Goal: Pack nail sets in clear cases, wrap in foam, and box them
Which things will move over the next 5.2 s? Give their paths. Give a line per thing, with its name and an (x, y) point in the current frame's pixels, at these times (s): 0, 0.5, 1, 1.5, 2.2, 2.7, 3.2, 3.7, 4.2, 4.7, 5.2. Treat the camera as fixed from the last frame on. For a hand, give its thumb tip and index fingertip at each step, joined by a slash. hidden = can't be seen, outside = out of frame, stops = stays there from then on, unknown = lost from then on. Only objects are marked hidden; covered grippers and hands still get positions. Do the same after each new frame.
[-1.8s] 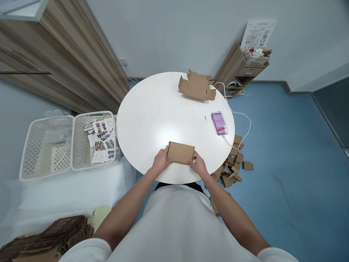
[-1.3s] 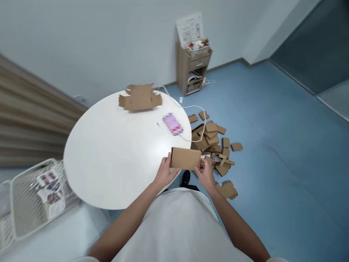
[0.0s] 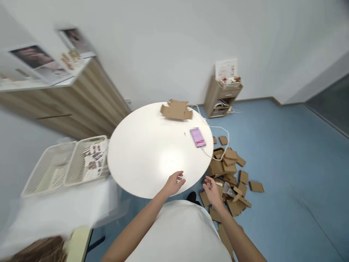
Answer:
card of purple press-on nails: (96, 149) (96, 149) (96, 149) (96, 149) (96, 149) (98, 151) (90, 153) (107, 159) (140, 163) (144, 163) (145, 167)
left hand: (184, 180)/(183, 173) (115, 213)/(118, 204) (96, 213)/(98, 206) (84, 195)/(79, 192) (82, 158)/(86, 156) (89, 156)/(92, 154) (79, 159)/(78, 154) (90, 159)/(95, 156) (129, 158)/(133, 157) (132, 164)/(135, 165) (132, 171)/(136, 166)
right hand: (204, 185)/(206, 178) (129, 204)/(133, 198) (107, 201)/(111, 197) (106, 178)/(110, 177) (95, 155)/(96, 149) (97, 153)/(102, 144) (91, 153)/(95, 148) (106, 155)/(111, 154) (138, 156)/(137, 156) (150, 157)/(152, 155) (142, 171)/(148, 166)

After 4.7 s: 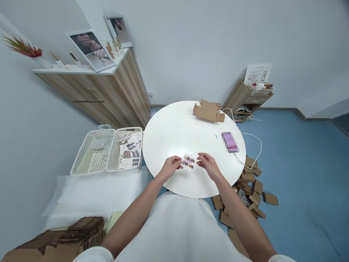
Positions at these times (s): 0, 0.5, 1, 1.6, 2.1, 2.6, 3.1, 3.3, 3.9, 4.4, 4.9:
card of purple press-on nails: (189, 162) (189, 165) (191, 165) (195, 163) (181, 159) (161, 162) (160, 160) stops
left hand: (183, 161)/(183, 162) (181, 167)/(181, 163) (185, 172)/(185, 162) (191, 169)/(190, 160) (178, 165)/(175, 158) (156, 167)/(154, 159) (157, 167)/(153, 159) (156, 169)/(152, 162) (155, 178)/(151, 173) (134, 170)/(132, 165) (102, 157)/(101, 158)
right hand: (200, 157)/(198, 155) (193, 170)/(195, 165) (196, 169)/(198, 163) (201, 169)/(201, 161) (187, 164)/(186, 156) (165, 164)/(163, 158) (163, 164)/(164, 156) (166, 167)/(166, 158) (169, 171)/(169, 163) (147, 163)/(146, 155) (110, 147)/(107, 146)

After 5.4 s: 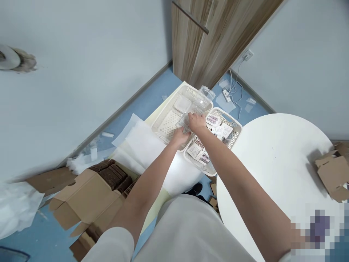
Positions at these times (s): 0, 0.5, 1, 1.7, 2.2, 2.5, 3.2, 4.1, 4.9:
clear hinged plastic case: (185, 122) (185, 119) (219, 151) outside outside outside outside outside outside
left hand: (190, 133)/(186, 130) (185, 129)/(177, 122) (212, 153)/(203, 140) outside/(296, 233) outside/(308, 258) outside/(304, 258) outside/(306, 255) outside/(312, 257) outside/(312, 254)
right hand: (190, 122)/(190, 117) (191, 117)/(190, 112) (233, 158)/(232, 152) outside outside outside outside outside outside

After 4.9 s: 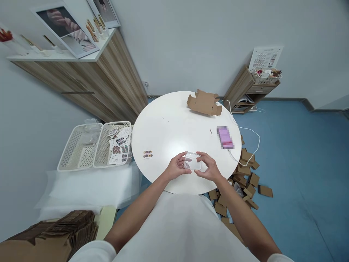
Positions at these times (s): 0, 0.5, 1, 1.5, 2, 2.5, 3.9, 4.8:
clear hinged plastic case: (193, 162) (192, 160) (189, 161) (190, 160) (188, 159) (187, 161) (188, 153) (188, 151)
left hand: (191, 173)/(188, 153) (190, 171)/(186, 153) (185, 169)/(184, 153) (186, 174)/(185, 159) (184, 171)/(181, 158) (184, 170)/(182, 162) (185, 167)/(182, 158) (153, 167)/(151, 161)
right hand: (196, 172)/(197, 162) (195, 170)/(196, 160) (195, 167)/(195, 158) (198, 152)/(193, 152) (197, 166)/(197, 158) (194, 171)/(193, 163) (193, 165)/(194, 160) (178, 167)/(179, 161)

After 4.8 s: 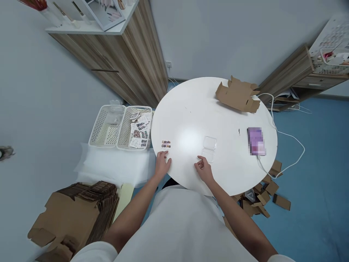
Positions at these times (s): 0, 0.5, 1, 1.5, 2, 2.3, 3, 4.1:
card of purple press-on nails: (166, 144) (166, 143) (166, 145) (197, 154) (208, 154) (208, 155) (207, 156) (200, 166)
clear hinged plastic case: (208, 150) (208, 150) (208, 150) (208, 150) (208, 150) (208, 150) (207, 151) (201, 162)
left hand: (171, 158)/(169, 151) (163, 149)/(163, 139) (163, 151)/(164, 140) (192, 160)/(194, 148) (203, 161)/(204, 149) (203, 161)/(204, 149) (202, 159)/(201, 155) (192, 166)/(193, 157)
right hand: (197, 164)/(198, 157) (171, 150)/(172, 139) (171, 151)/(172, 141) (200, 162)/(203, 150) (211, 162)/(213, 151) (212, 162)/(213, 150) (213, 159)/(212, 153) (210, 162)/(207, 156)

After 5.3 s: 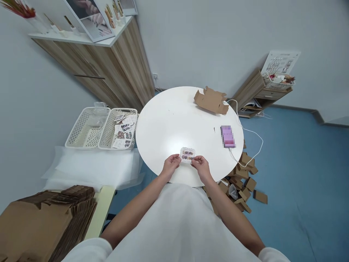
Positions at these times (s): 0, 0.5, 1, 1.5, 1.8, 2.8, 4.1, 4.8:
card of purple press-on nails: (187, 155) (188, 156) (173, 149) (151, 138) (149, 134) stops
clear hinged plastic case: (187, 155) (187, 155) (173, 149) (151, 138) (149, 134) stops
white foam sheet: (94, 167) (94, 167) (94, 167) (94, 167) (94, 167) (94, 167) (87, 169) (78, 172)
left hand: (181, 159)/(180, 156) (183, 160)/(180, 157) (168, 157)/(166, 150) (148, 147)/(147, 140) (147, 143)/(144, 136) (126, 200)/(121, 194) (111, 186)/(109, 179) (107, 182)/(106, 178)
right hand: (193, 160)/(195, 159) (193, 160)/(195, 158) (178, 153)/(179, 151) (155, 143)/(157, 140) (151, 140)/(156, 135) (134, 184)/(134, 179) (111, 179)/(111, 180) (103, 165)/(108, 169)

